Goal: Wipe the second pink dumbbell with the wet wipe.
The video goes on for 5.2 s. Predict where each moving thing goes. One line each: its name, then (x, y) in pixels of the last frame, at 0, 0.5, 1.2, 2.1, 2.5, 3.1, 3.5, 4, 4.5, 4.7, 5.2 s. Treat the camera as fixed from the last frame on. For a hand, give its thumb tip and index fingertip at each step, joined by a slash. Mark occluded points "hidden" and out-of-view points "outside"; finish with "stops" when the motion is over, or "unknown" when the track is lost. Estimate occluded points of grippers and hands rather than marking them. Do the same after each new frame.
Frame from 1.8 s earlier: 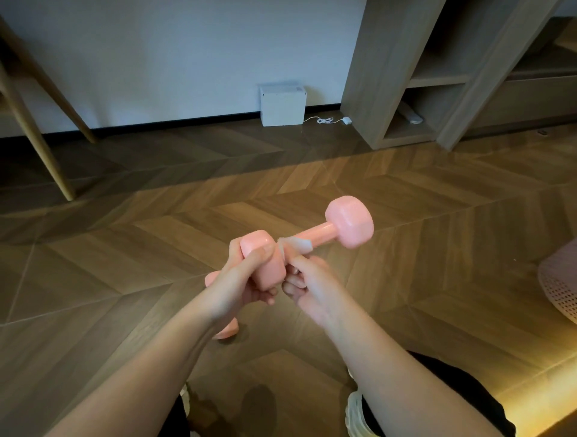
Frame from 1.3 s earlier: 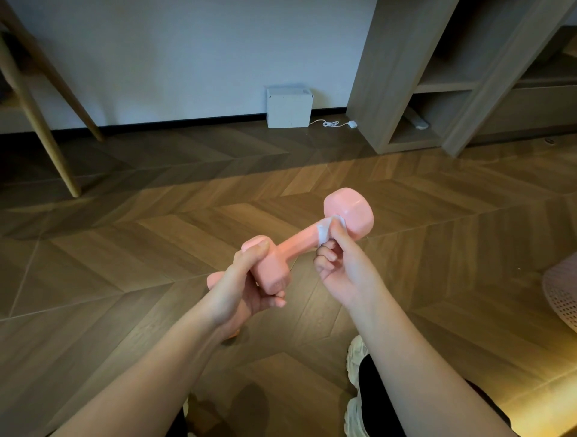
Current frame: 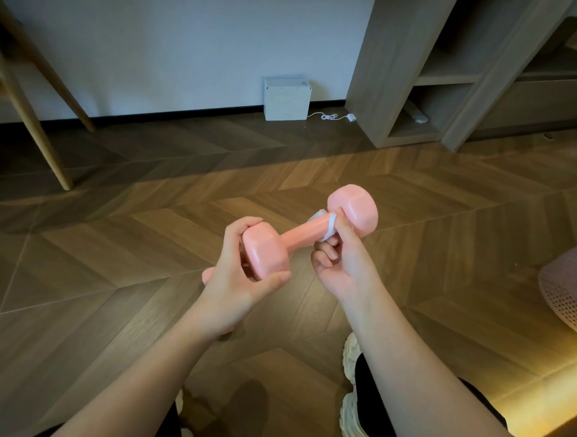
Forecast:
pink dumbbell: (308, 232) (306, 231) (302, 231) (298, 232) (305, 235) (289, 228) (282, 229) (295, 238) (286, 260) (280, 275) (271, 289)
pink dumbbell: (209, 279) (209, 279) (209, 279) (209, 279) (209, 279) (209, 279) (209, 279) (209, 279) (209, 279) (209, 279) (225, 275)
white wet wipe: (327, 224) (301, 242) (299, 241) (313, 223) (325, 222) (289, 243) (312, 248) (315, 246) (298, 272) (291, 282) (281, 292)
left hand: (292, 279)/(262, 221) (274, 247)/(264, 243) (286, 269)/(255, 232) (275, 256)/(260, 246) (270, 245)/(282, 256) (253, 246)/(278, 257) (245, 249)/(260, 254) (260, 256)/(280, 262) (233, 279)/(232, 285) (221, 287)/(217, 292) (221, 289)/(221, 295)
right hand: (332, 212)/(322, 219) (282, 241)/(276, 243) (275, 240)/(268, 247) (301, 222)/(303, 228) (329, 206)/(332, 228) (270, 247)/(265, 261) (312, 269)/(299, 239) (296, 233)/(283, 238) (284, 253)/(278, 258) (277, 269)/(273, 274) (269, 281)/(266, 288)

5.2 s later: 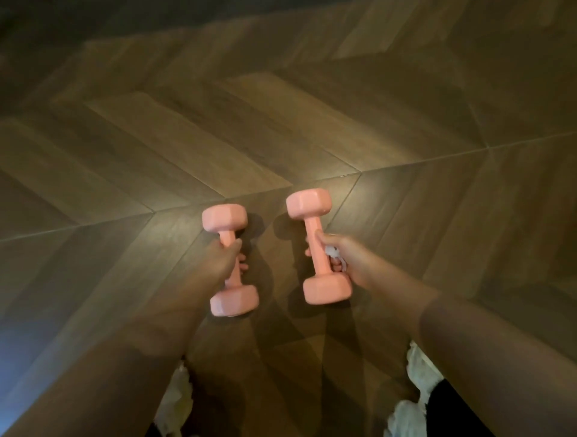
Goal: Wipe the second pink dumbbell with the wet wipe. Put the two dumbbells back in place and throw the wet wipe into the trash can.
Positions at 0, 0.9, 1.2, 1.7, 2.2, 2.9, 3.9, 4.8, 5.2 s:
pink dumbbell: (317, 247) hidden hidden outside outside outside outside outside outside
pink dumbbell: (231, 260) hidden hidden hidden outside outside outside outside outside
white wet wipe: (334, 254) outside hidden outside outside hidden outside outside outside
left hand: (236, 241)/(237, 249) outside unknown
right hand: (316, 235)/(309, 242) outside unknown

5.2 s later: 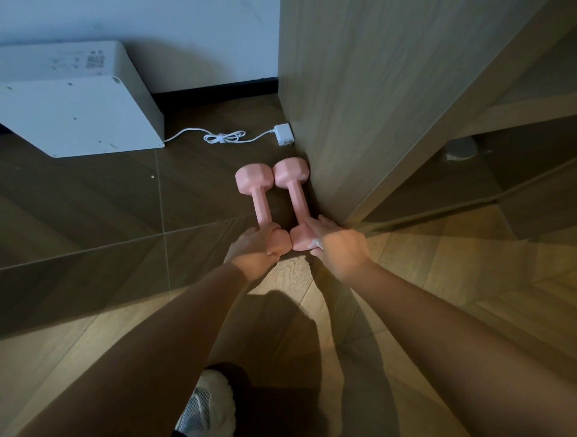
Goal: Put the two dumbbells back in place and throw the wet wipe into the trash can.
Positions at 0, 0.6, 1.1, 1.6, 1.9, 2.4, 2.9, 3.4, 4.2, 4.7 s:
white wet wipe: (317, 243) (354, 264) hidden hidden hidden hidden hidden hidden hidden hidden
left hand: (278, 257)/(277, 224) (341, 265)/(328, 251) unknown
right hand: (311, 245)/(306, 211) (346, 241)/(340, 244) unknown

